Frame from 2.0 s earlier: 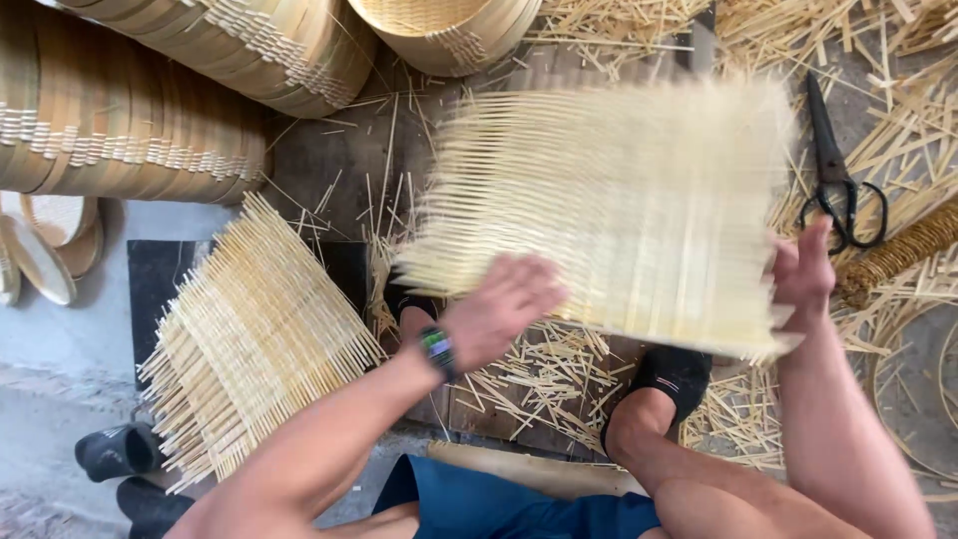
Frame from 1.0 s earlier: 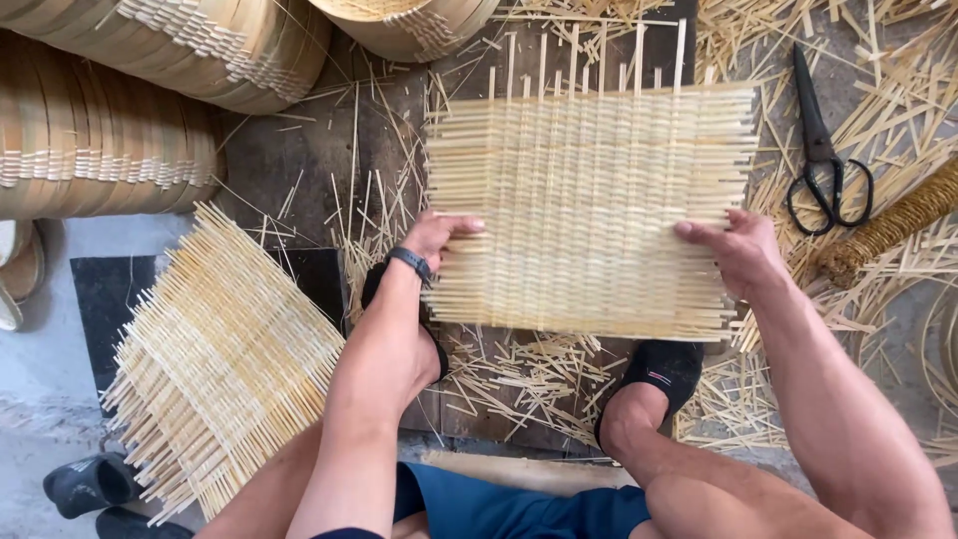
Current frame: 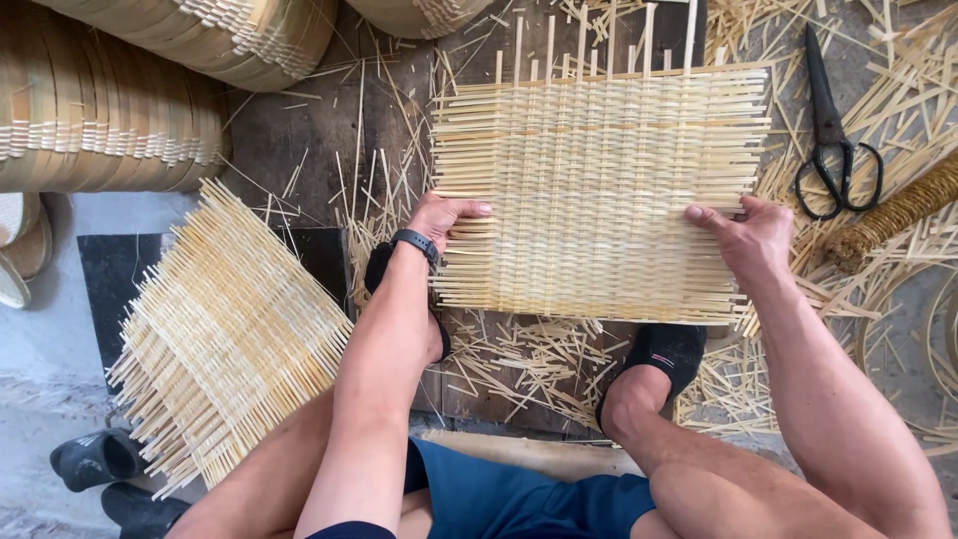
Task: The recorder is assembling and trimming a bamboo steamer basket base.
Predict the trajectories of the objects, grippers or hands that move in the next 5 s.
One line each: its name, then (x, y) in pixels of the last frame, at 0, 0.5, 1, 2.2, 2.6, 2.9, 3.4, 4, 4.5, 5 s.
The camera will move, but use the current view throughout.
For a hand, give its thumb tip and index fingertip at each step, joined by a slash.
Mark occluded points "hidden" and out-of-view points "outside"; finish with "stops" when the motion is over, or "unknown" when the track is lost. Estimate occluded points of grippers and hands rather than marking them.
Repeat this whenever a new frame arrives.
woven bamboo mat: (596, 195) (592, 189) (594, 183) (605, 149) (585, 174) stops
thin bamboo hoop: hidden hidden hidden outside outside (674, 172) (626, 205) (632, 151) (634, 105) (613, 141)
left hand: (487, 210)/(483, 198) (494, 208)/(432, 166) (567, 294)/(612, 225) (576, 279)/(621, 207) (611, 224)/(594, 148) (479, 109)/(526, 125) (479, 129)/(471, 172) (451, 131)/(461, 182) (440, 150)/(470, 200) (452, 137)/(480, 141)
right hand: (688, 212)/(709, 206) (687, 210)/(711, 205) (686, 204)/(715, 201) (940, 466)/(946, 437) outside (869, 255)/(846, 223) (816, 95)/(812, 161) (851, 104)/(813, 161) (841, 134)/(790, 178) (796, 109)/(737, 140)

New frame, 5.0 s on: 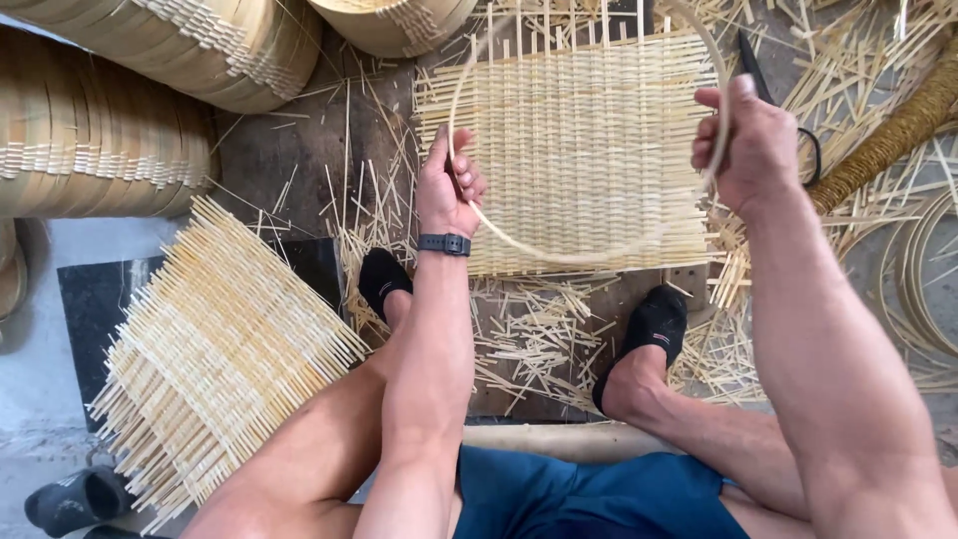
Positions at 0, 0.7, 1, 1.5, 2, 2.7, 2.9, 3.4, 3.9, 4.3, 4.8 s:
woven bamboo mat: (569, 156) (569, 156) (569, 156) (569, 156) (569, 156) (571, 133) (568, 147) (563, 145) (564, 152) (561, 153) (560, 175)
thin bamboo hoop: (588, 120) (557, 164) (564, 165) (565, 169) (564, 161) (571, 154) (568, 161) (564, 154) (565, 160) (563, 161) (563, 180)
left hand: (436, 131)/(462, 134) (459, 191)/(451, 168) (467, 193)/(458, 181) (468, 197)/(458, 182) (478, 138)/(458, 116) (557, 52)/(560, 54) (558, 55)/(543, 70) (556, 46)/(539, 75) (547, 50)/(531, 78) (469, 110)/(458, 115) (469, 107)/(475, 136)
right hand: (745, 73)/(698, 107) (659, 152)/(667, 139) (661, 145)/(674, 140) (661, 154)/(671, 150) (595, 183)/(635, 118) (579, 78)/(582, 47) (577, 62)/(578, 65) (610, 66)/(640, 81) (630, 18)/(646, 28) (468, 100)/(512, 103) (526, 59)/(532, 50)

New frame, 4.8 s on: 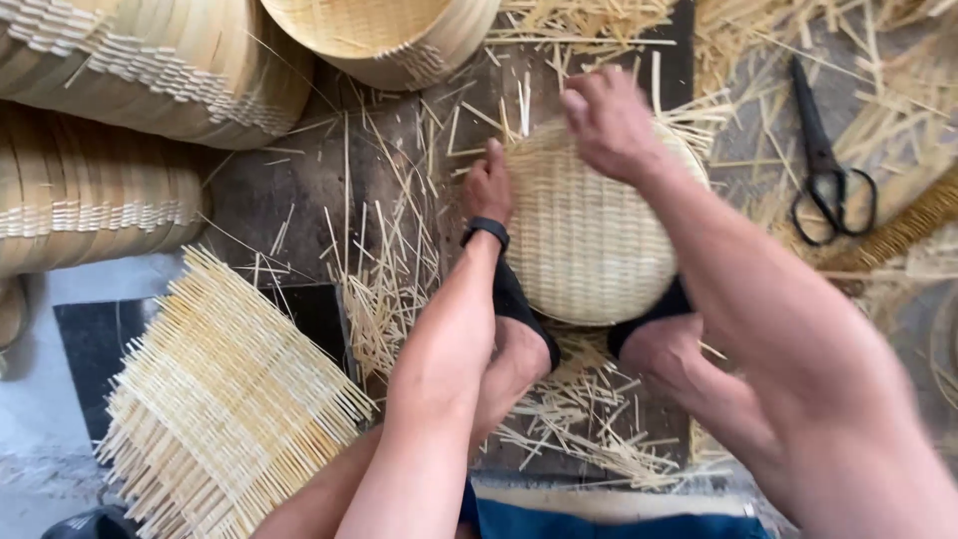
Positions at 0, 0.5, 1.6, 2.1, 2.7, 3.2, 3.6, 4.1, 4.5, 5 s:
woven bamboo mat: (593, 219) (567, 207) (593, 217) (593, 227) (580, 220) (585, 223) (586, 230) (587, 230) (583, 233) (579, 239)
thin bamboo hoop: (596, 220) (570, 216) hidden hidden hidden hidden hidden hidden hidden hidden
large black scissors: (822, 162) (822, 162) (822, 162) (778, 162) (816, 192) (756, 245) (708, 213) (712, 210) (694, 185) (699, 195)
round wooden mold with two handles: hidden hidden (613, 216) (618, 221) (599, 219) (600, 222) (601, 231) stops
left hand: (497, 144)/(503, 169) (490, 185)/(465, 187) (592, 229)/(557, 139) (612, 286)/(660, 181) (655, 211)/(564, 177) (646, 218)/(570, 175) (653, 238)/(590, 174) (656, 242)/(592, 175) (651, 249)/(594, 173) (631, 269)/(613, 176)
right hand: (562, 106)/(568, 93) (727, 299)/(736, 292) (795, 214)/(820, 201) (793, 233)/(832, 199) (745, 246)/(759, 263) (736, 276)/(759, 300) (731, 246)/(764, 242) (727, 237)/(764, 248) (722, 216)/(760, 208) (716, 218)/(755, 210)

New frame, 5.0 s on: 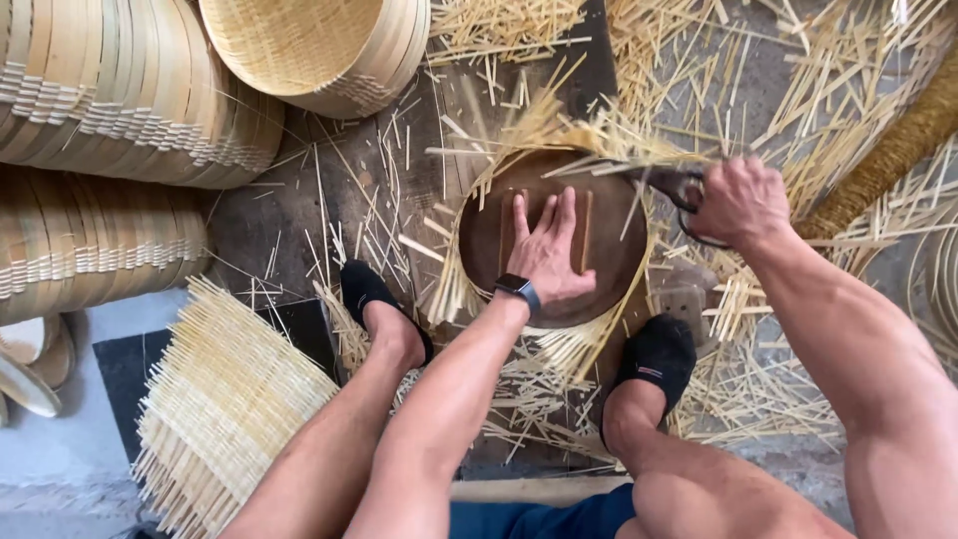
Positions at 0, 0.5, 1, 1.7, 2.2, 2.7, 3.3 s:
large black scissors: (668, 180) (678, 194) (661, 166) (674, 175) (671, 181) (667, 179) (644, 157)
left hand: (592, 267)/(557, 177) (592, 277)/(564, 182) (587, 278)/(565, 185) (555, 276)/(579, 223) (545, 281)/(574, 245) (571, 252)/(528, 215) (589, 223)/(505, 193)
right hand: (684, 202)/(727, 188) (700, 221)/(741, 213) (688, 186)/(721, 171) (705, 195)/(744, 191) (697, 200)/(733, 186) (700, 197)/(732, 179) (665, 175)/(701, 147)

